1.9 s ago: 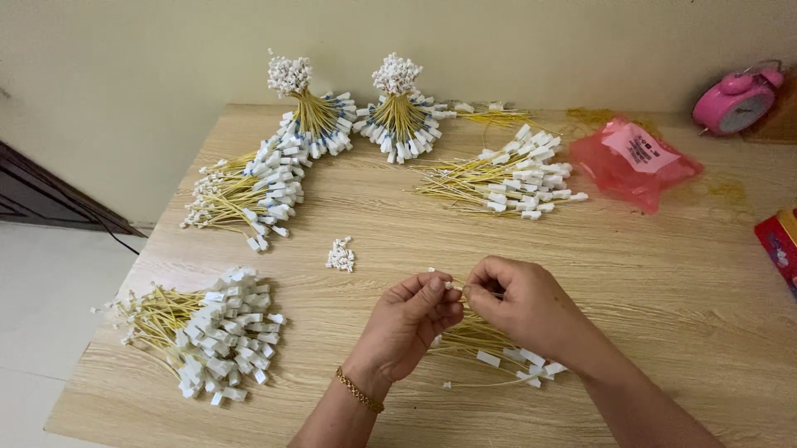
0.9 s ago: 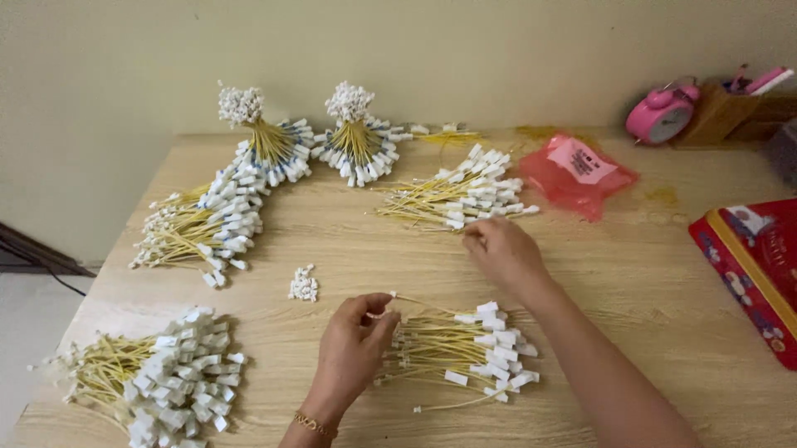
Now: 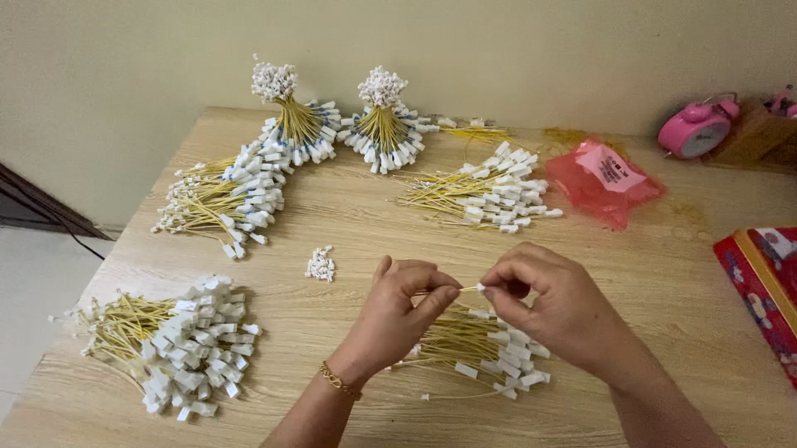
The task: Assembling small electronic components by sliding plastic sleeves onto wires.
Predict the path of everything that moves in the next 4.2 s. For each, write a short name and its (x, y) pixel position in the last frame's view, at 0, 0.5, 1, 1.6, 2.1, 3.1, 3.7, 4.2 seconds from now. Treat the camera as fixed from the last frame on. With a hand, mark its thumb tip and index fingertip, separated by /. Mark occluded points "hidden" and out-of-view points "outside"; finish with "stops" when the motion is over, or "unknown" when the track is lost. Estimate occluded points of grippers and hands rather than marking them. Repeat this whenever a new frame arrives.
yellow wire with white sleeve: (455, 289) (439, 299) (458, 288) (469, 300) (467, 299) (480, 295) (475, 299) (475, 301)
left hand: (453, 293)/(453, 290) (455, 304)/(453, 295) (414, 299)/(416, 303) (416, 299)/(424, 295) (416, 296)/(425, 298) (332, 248)/(326, 248) (415, 295)/(426, 284) (419, 299)/(433, 290)
right hand: (491, 294)/(490, 285) (479, 305)/(479, 295) (498, 282)/(498, 270) (442, 301)/(445, 299) (444, 295)/(441, 300) (452, 293)/(452, 296) (449, 298)/(451, 302) (449, 301)/(452, 306)

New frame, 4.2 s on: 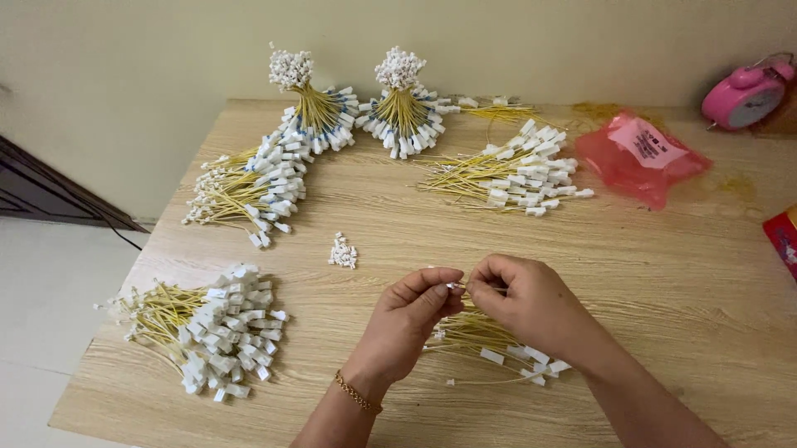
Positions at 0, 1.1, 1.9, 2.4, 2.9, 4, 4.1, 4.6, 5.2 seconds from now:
yellow wire with white sleeve: hidden hidden hidden hidden (493, 210) (496, 271) (495, 272) (479, 286) (487, 286)
left hand: (442, 288)/(456, 278) (442, 287)/(453, 279) (448, 291)/(455, 283) (447, 288)/(454, 282) (446, 286)/(450, 280) (454, 280)/(452, 278) (440, 283)/(438, 282) (442, 290)/(447, 288) (445, 289)/(451, 288)
right hand: (473, 289)/(477, 294) (472, 292)/(477, 289) (470, 294)/(474, 292) (469, 288)/(468, 293) (493, 244)/(498, 244) (539, 276)/(539, 257) (547, 267)/(549, 249) (452, 289)/(456, 281) (461, 288)/(463, 285)

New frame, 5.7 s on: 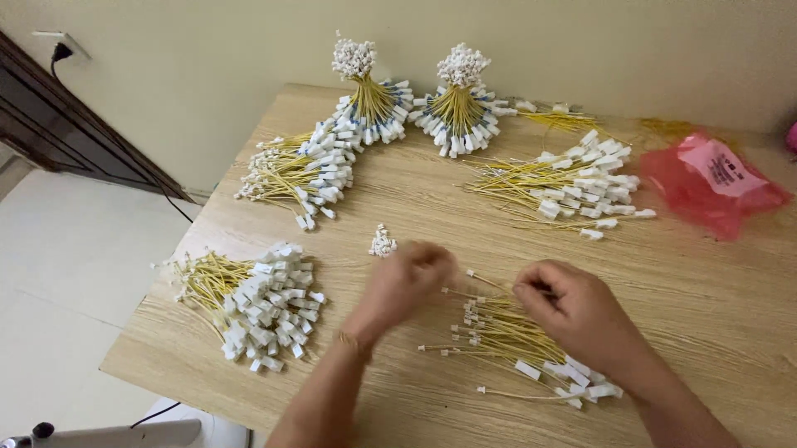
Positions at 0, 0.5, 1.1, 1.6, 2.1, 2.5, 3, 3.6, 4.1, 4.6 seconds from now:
yellow wire with white sleeve: (545, 294) (556, 289) (553, 296) (547, 298) (552, 297) (550, 300) (547, 303) (522, 294) hidden hidden
yellow wire with white sleeve: hidden hidden hidden hidden hidden hidden hidden (518, 200) (531, 225) (509, 264)
tiny white plastic connector: hidden hidden (493, 283) (498, 290) (499, 291) (502, 295) (506, 295) (481, 278) hidden hidden
left hand: (444, 263)/(444, 261) (382, 226)/(376, 226) (486, 283)/(497, 283) (495, 285)/(500, 294) (488, 290)/(500, 283) (491, 294)/(504, 287) (497, 294)/(508, 289) (482, 293)/(486, 281) (528, 255)/(526, 224) (530, 272)/(529, 264)
right hand: (518, 293)/(520, 293) (527, 286)/(529, 291) (527, 292)/(528, 299) (520, 296)/(521, 299) (525, 295)/(526, 302) (523, 299)/(524, 304) (517, 300)/(518, 299) (545, 208)/(552, 199) (563, 242)/(569, 219) (551, 278)/(552, 254)

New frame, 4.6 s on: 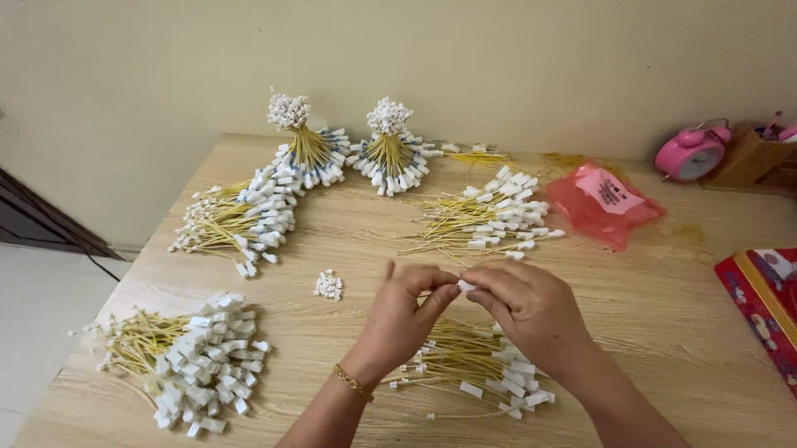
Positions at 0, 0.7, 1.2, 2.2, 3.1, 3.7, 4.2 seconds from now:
yellow wire with white sleeve: (436, 286) (462, 313) (466, 313) (475, 308) (481, 310) (480, 314) (479, 316)
tiny white plastic connector: hidden hidden hidden hidden (415, 292) (434, 311) (434, 311)
left hand: (455, 292)/(455, 285) (418, 311)/(422, 305) (414, 313)/(423, 308) (375, 280)/(376, 280) (409, 298)/(413, 288) (423, 312)/(433, 302) (425, 311)/(429, 295)
right hand: (471, 295)/(469, 273) (435, 313)/(439, 305) (442, 310)/(443, 311) (449, 308)/(453, 309) (455, 307)/(455, 314) (456, 313)/(459, 319) (455, 316)/(461, 320)

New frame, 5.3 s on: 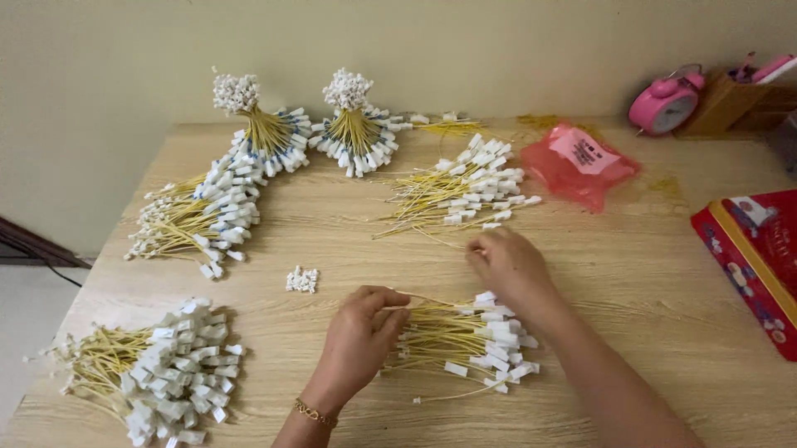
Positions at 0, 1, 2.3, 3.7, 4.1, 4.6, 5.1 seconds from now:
yellow wire with white sleeve: (446, 244) (454, 295) (438, 299) (457, 295) (456, 298) stops
left hand: (403, 310)/(405, 300) (394, 313)/(394, 311) (391, 297)/(402, 291) (330, 275)/(321, 274) (394, 293)/(403, 284) (400, 300)/(412, 289) (403, 302)/(413, 292)
right hand: (464, 264)/(468, 260) (498, 284)/(500, 265) (415, 303)/(417, 296) (432, 296)/(436, 299) (433, 300)/(436, 302) (429, 307)/(438, 301) (428, 306)/(439, 299)

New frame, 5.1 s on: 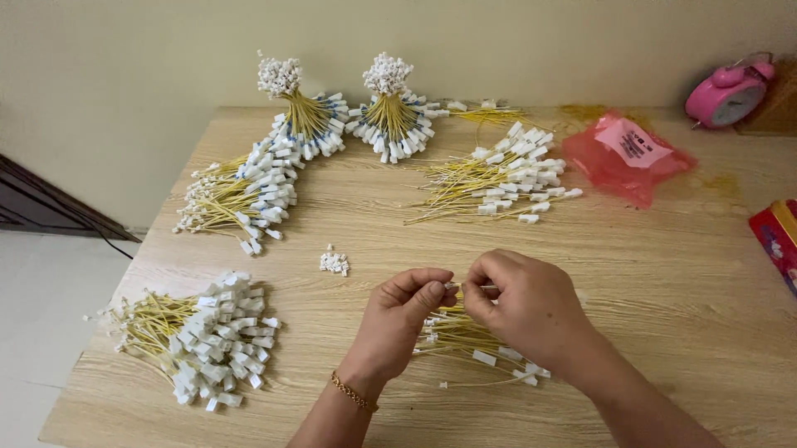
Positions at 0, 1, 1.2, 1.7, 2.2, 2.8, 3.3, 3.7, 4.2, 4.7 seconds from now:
yellow wire with white sleeve: (493, 289) (477, 293) (477, 293) hidden hidden hidden hidden hidden hidden hidden
yellow wire with white sleeve: (488, 218) (490, 219) (485, 223) (461, 276) (477, 285) (488, 290) (491, 279) (496, 278) (500, 283) (496, 286)
tiny white plastic connector: hidden hidden hidden hidden hidden hidden hidden hidden (428, 264) (447, 278)
left hand: (438, 287)/(448, 278) (432, 297)/(434, 284) (438, 295)/(440, 282) (473, 282)/(471, 270) (441, 293)/(444, 292) (437, 293)/(447, 285) (399, 263)/(392, 249) (332, 248)/(324, 253) (419, 267)/(427, 259) (433, 276)/(443, 272)
right hand: (465, 291)/(476, 285) (522, 226)/(529, 218) (521, 229)/(531, 223) (505, 282)/(509, 267) (470, 284)/(474, 269) (462, 290)/(462, 293) (465, 283)/(465, 283) (468, 280)/(469, 281) (474, 282)/(475, 286) (471, 289)/(474, 291)

